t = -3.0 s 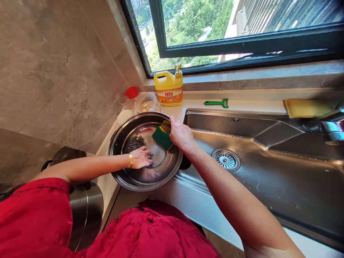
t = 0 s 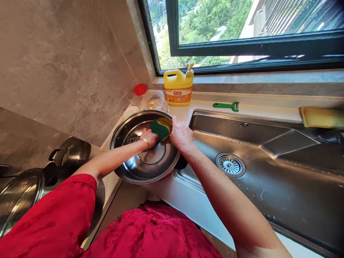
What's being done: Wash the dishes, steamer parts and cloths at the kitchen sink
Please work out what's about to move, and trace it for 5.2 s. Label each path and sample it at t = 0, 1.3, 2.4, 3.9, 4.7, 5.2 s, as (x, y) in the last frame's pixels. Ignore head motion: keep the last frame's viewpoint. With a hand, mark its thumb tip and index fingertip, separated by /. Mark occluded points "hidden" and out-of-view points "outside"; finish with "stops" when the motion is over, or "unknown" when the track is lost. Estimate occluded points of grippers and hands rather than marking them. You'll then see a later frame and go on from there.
steel wool scrubber: (134, 140) (133, 143) (130, 148) (130, 151) (128, 144) (131, 149)
left hand: (159, 143)/(156, 145) (147, 157)/(145, 158) (145, 155)/(142, 158) (147, 160)/(144, 161) (147, 155)/(146, 155) (152, 159)/(149, 164)
right hand: (175, 129)/(173, 119) (173, 130)/(172, 120) (174, 132)/(173, 123) (175, 136)/(174, 124) stops

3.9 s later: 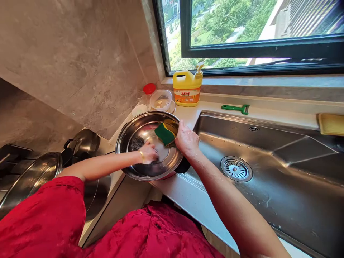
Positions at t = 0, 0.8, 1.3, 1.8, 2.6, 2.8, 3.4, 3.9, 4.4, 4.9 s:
steel wool scrubber: (137, 145) (135, 139) (138, 143) (139, 146) (136, 139) (132, 136) (143, 153) (155, 118) (249, 152) (280, 190)
left hand: (152, 155)/(149, 156) (152, 150)/(151, 150) (157, 154)/(154, 159) (157, 157)/(152, 159) (149, 155)/(146, 157) (149, 153)/(146, 155) (154, 152)/(151, 154) (151, 89)/(150, 100) (289, 133)/(277, 139) (335, 173)/(319, 177)
right hand: (181, 133)/(181, 122) (180, 133)/(180, 123) (181, 132)/(180, 122) (179, 131)/(178, 123) (178, 131)/(178, 121) (178, 131)/(178, 120) (179, 132)/(178, 121) (163, 126)/(167, 109) (272, 162)/(279, 147) outside

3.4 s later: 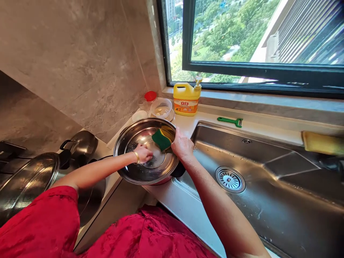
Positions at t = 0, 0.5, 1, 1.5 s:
steel wool scrubber: (140, 158) (154, 125) (241, 163) (268, 202)
left hand: (152, 158)/(149, 160) (155, 100)/(152, 109) (275, 148)/(264, 153) (315, 187)/(301, 190)
right hand: (177, 140)/(177, 129) (163, 134)/(167, 119) (261, 174)/(267, 160) outside

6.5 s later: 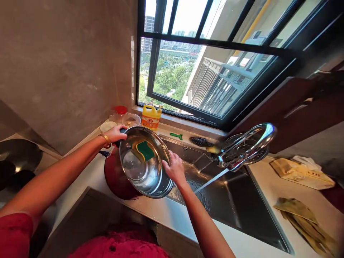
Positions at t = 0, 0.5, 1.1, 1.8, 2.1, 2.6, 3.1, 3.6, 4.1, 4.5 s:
red electric pot with steel interior: (141, 163) (154, 165) (137, 169) (146, 165) (152, 164) (157, 164) (156, 166) (155, 166) (157, 165) (141, 160)
yellow and green sponge: (145, 150) (190, 158) (204, 183) (206, 182) (194, 157) (142, 139) (146, 191) (134, 171) (151, 141) (138, 161)
left hand: (126, 139)/(128, 130) (142, 139)/(141, 129) (132, 139)/(125, 131) (138, 138)/(136, 129) (140, 137)/(138, 129) (141, 135)/(143, 128) (141, 135)/(146, 130) (140, 135)/(144, 130) (147, 134)/(149, 129) (139, 131)/(139, 125)
right hand: (162, 161)/(166, 152) (186, 161)/(184, 154) (211, 181)/(202, 178) (209, 177)/(205, 177) (194, 154)/(193, 151) (138, 141)/(141, 135) (148, 188)/(140, 193) (137, 170)/(130, 170) (152, 148)/(146, 147) (142, 161)/(136, 161)

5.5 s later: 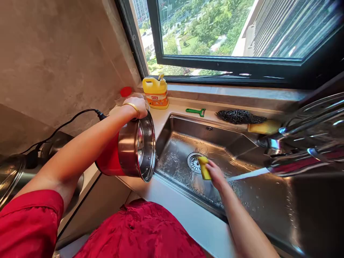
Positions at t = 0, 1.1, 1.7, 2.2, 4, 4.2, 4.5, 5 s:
yellow and green sponge: (204, 168) (246, 173) (255, 169) (191, 172) (163, 158) (189, 162) (240, 171) (192, 162)
right hand: (203, 165)/(201, 161) (258, 167)/(250, 166) (263, 165)/(262, 160) (189, 171)/(192, 171) (168, 162)/(166, 161) unknown

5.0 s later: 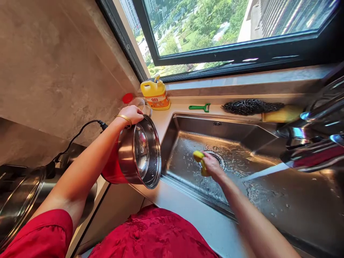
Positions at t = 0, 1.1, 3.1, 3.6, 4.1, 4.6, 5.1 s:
yellow and green sponge: (201, 162) hidden (261, 168) (184, 158) (162, 163) (140, 167) (176, 140)

